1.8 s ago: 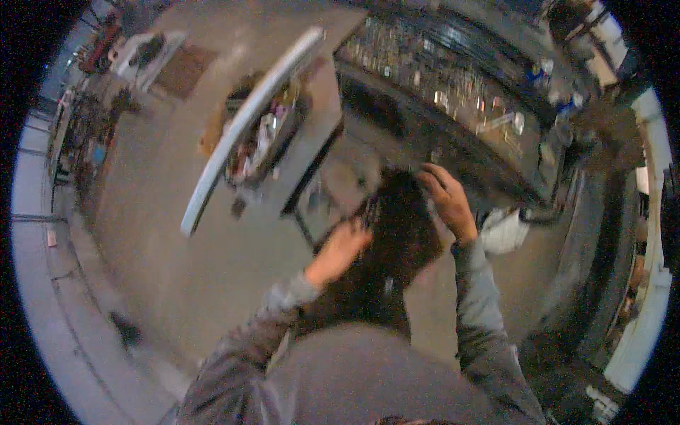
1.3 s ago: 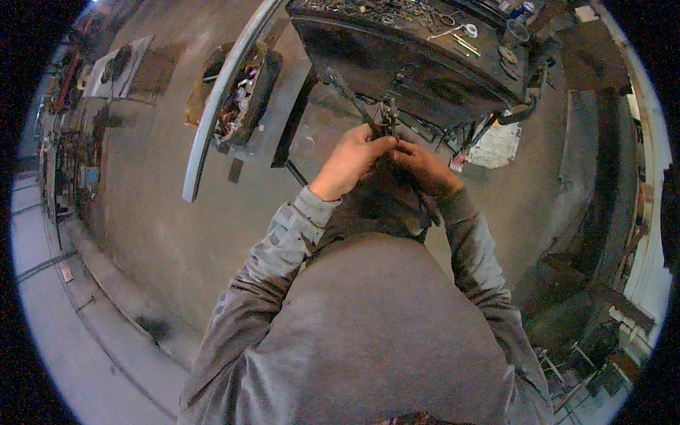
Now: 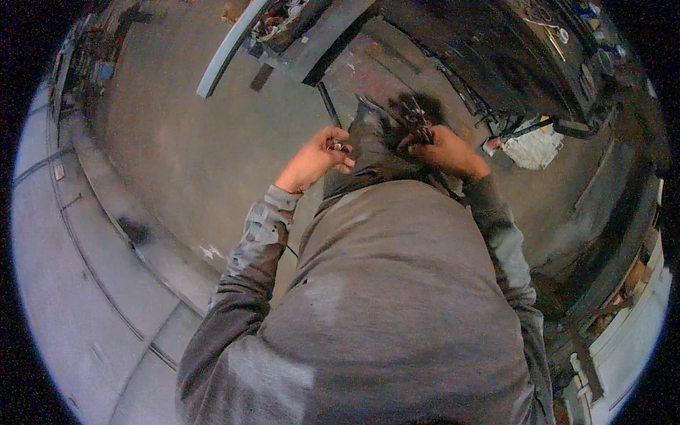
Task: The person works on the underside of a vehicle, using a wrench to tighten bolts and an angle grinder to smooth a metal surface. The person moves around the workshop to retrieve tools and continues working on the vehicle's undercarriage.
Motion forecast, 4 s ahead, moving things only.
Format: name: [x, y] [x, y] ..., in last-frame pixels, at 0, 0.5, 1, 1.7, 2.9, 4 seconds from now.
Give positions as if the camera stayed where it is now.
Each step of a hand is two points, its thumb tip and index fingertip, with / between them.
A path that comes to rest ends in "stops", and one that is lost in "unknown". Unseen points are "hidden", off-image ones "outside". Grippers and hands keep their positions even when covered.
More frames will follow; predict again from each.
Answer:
long dark metal link rod: [412, 143] [372, 159] [395, 140] [392, 146] [398, 168] [374, 101]
bunch of small metal wrenches: [419, 123] [372, 144] [392, 122] [390, 129] [397, 151] [372, 82]
bunch of keys on a clip: [337, 147] [337, 146] [338, 146] hidden [367, 178] [339, 97]
left hand: [344, 151]/[347, 138] [329, 160]/[332, 143] [334, 150]/[340, 136] [328, 143]/[325, 143] [373, 186]/[373, 179] [346, 107]/[346, 97]
right hand: [414, 153]/[408, 151] [378, 171]/[384, 168] [398, 161]/[402, 158] [395, 166]/[395, 163] [398, 188]/[396, 183] [368, 111]/[366, 102]

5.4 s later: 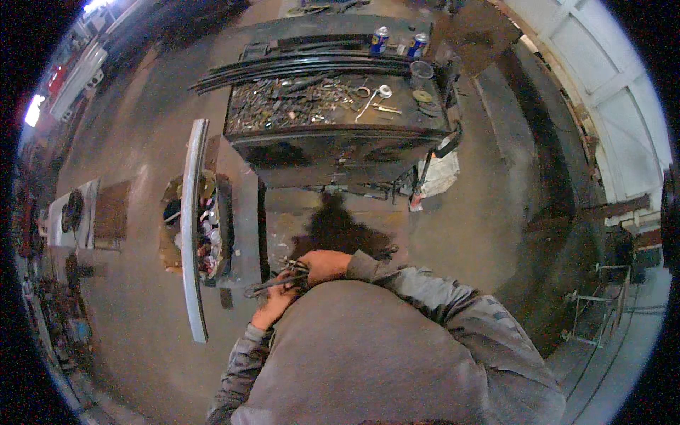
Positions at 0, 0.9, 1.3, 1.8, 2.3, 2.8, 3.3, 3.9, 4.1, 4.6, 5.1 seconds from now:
long dark metal link rod: [310, 272] [308, 277] [308, 282] [324, 271] [391, 200] [472, 188] [494, 214] [502, 182] [499, 171] [509, 133] [510, 65]
bunch of small metal wrenches: [296, 269] [291, 271] [292, 275] [305, 258] [389, 179] [475, 183] [522, 228] [529, 227] [530, 198] [530, 146] [520, 69]
bunch of keys on a clip: hidden hidden hidden [301, 292] [364, 196] [370, 186] stops
left hand: [296, 290]/[297, 277] [303, 296]/[299, 281] [304, 299]/[301, 286] [297, 297]/[298, 282] [394, 243]/[386, 209] [454, 206]/[457, 183] [494, 218]/[491, 218] [507, 182]/[502, 185] [505, 172]/[500, 177] [513, 136]/[510, 139] [515, 67]/[511, 67]
right hand: [310, 284]/[303, 277] [309, 285]/[302, 276] [311, 287]/[302, 278] [312, 278]/[307, 263] [377, 202]/[380, 199] [463, 192]/[460, 183] [514, 230]/[507, 229] [525, 226]/[522, 226] [529, 200]/[526, 200] [534, 148]/[533, 152] [523, 73]/[519, 69]

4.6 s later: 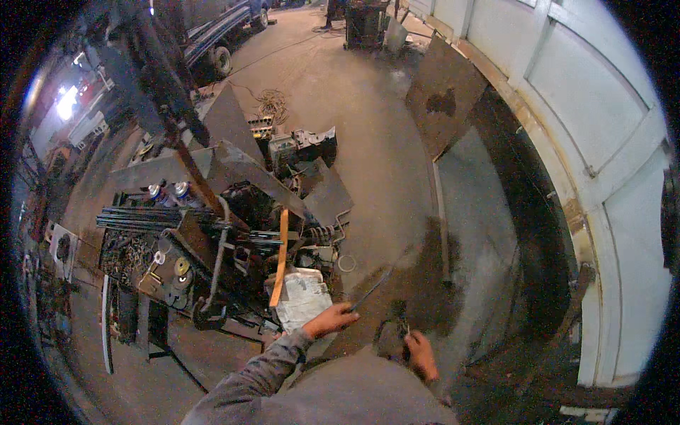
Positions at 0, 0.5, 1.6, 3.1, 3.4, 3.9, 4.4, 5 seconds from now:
long dark metal link rod: [353, 307] [394, 161] [356, 47] [330, 29] [323, 26] [317, 17] [316, 11] [311, 8]
bunch of small metal wrenches: [404, 327] [415, 168] [358, 45] [332, 29] [326, 27] [320, 18] [318, 12] [313, 8]
left hand: [357, 315]/[354, 317] [405, 163]/[402, 163] [359, 44]/[361, 46] [333, 27]/[333, 30] [326, 25]/[327, 28] [321, 17]/[320, 19] [319, 11]/[319, 12] [314, 7]/[313, 8]
right hand: [407, 335]/[407, 338] [418, 175]/[415, 166] [393, 55]/[390, 58] [375, 35]/[375, 36] [369, 34]/[370, 35] [355, 25]/[356, 27] [328, 3]/[327, 4] outside/[325, 1]

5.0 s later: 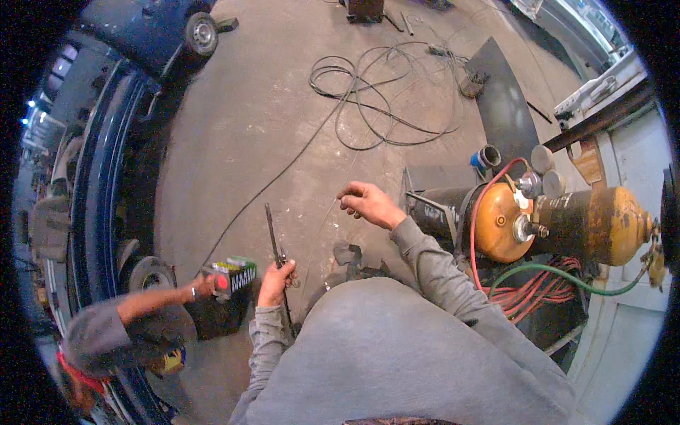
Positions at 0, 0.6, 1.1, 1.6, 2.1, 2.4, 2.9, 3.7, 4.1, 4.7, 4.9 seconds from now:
long dark metal link rod: [280, 268] [284, 163] [321, 105] [366, 64] [381, 43] [394, 54] [419, 60] [425, 28] [433, 17] [443, 5] [443, 4]
bunch of small metal wrenches: [289, 270] [294, 168] [329, 110] [373, 67] [386, 45] [399, 56] [424, 62] [430, 31] [437, 20] [446, 8] [445, 6]
left hand: [292, 262]/[292, 268] [297, 162]/[295, 170] [335, 105]/[331, 113] [378, 65]/[374, 71] [390, 43]/[387, 47] [402, 54]/[402, 60] [428, 60]/[424, 66] [430, 29]/[429, 32] [441, 21]/[439, 23] [450, 8]/[446, 10] [449, 7]/[444, 8]
right hand: [345, 201]/[341, 202] [409, 73]/[405, 75] [495, 88]/[491, 89] [497, 81]/[494, 83] [490, 96]/[488, 98] [499, 72]/[498, 75] [493, 54]/[492, 56] [487, 35]/[486, 36] [495, 39]/[493, 41] [504, 42]/[502, 43] [504, 38]/[502, 40]

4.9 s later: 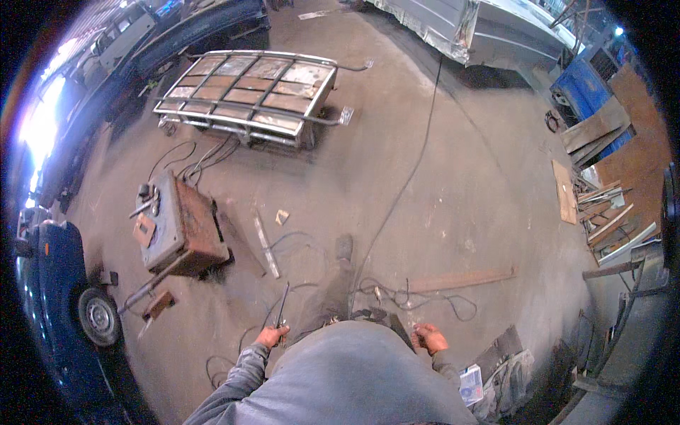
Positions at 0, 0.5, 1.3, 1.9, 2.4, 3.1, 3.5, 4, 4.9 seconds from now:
long dark metal link rod: [277, 324] [269, 254] [394, 253] [472, 248] [509, 240] [500, 261] [501, 264] [487, 238] [486, 237]
bunch of small metal wrenches: [283, 327] [275, 253] [395, 244] [475, 243] [503, 236] [497, 257] [502, 259] [486, 233] [485, 234]
teal corded angle grinder: [319, 299] [319, 299] [319, 299] [319, 299] [319, 299] [319, 299] [319, 299] [319, 299] [332, 293]
left hand: [289, 328]/[283, 339] [281, 261]/[274, 275] [398, 251]/[403, 261] [475, 239]/[471, 244] [504, 231]/[502, 236] [495, 255]/[497, 254] [499, 257]/[501, 256] [482, 232]/[483, 230] [483, 232]/[484, 231]
right hand: [418, 329]/[415, 327] [412, 197]/[409, 198] [409, 121]/[404, 122] [453, 172]/[451, 176] [479, 179]/[476, 183] [388, 259]/[388, 258] [340, 280]/[338, 279] [342, 289]/[340, 291] [339, 278]/[339, 281]

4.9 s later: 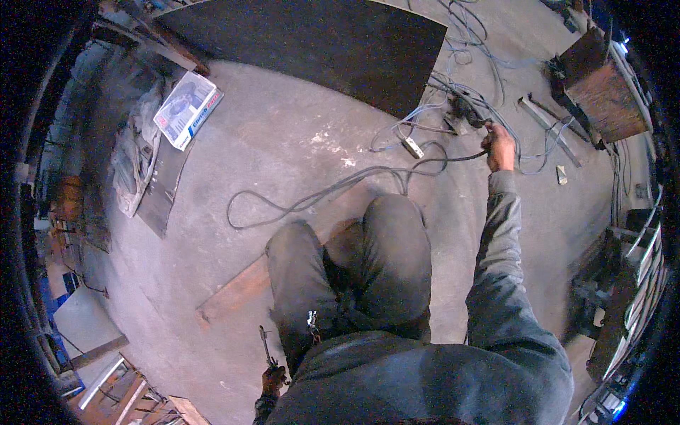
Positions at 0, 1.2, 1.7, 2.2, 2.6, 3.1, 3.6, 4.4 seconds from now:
long dark metal link rod: [271, 363] [238, 321] [252, 330] [234, 300] [227, 292] [240, 300] [224, 303] [224, 303]
bunch of small metal wrenches: [276, 369] [243, 321] [256, 328] [236, 301] [228, 292] [227, 295] [218, 299] [218, 299]
teal corded angle grinder: [467, 110] [440, 229] [440, 229] hidden hidden hidden [454, 234] [187, 151]
left hand: [282, 368]/[282, 369] [247, 317]/[245, 321] [261, 328]/[262, 329] [244, 300]/[243, 302] [234, 291]/[232, 293] [236, 295]/[227, 299] [247, 268]/[242, 262] [206, 184]/[210, 154]
right hand: [492, 127]/[486, 125] [428, 299]/[424, 301] [441, 274]/[448, 264] [467, 246]/[470, 243] [478, 256]/[480, 255] [477, 247]/[477, 247] [470, 246]/[465, 245] [261, 205]/[253, 162]

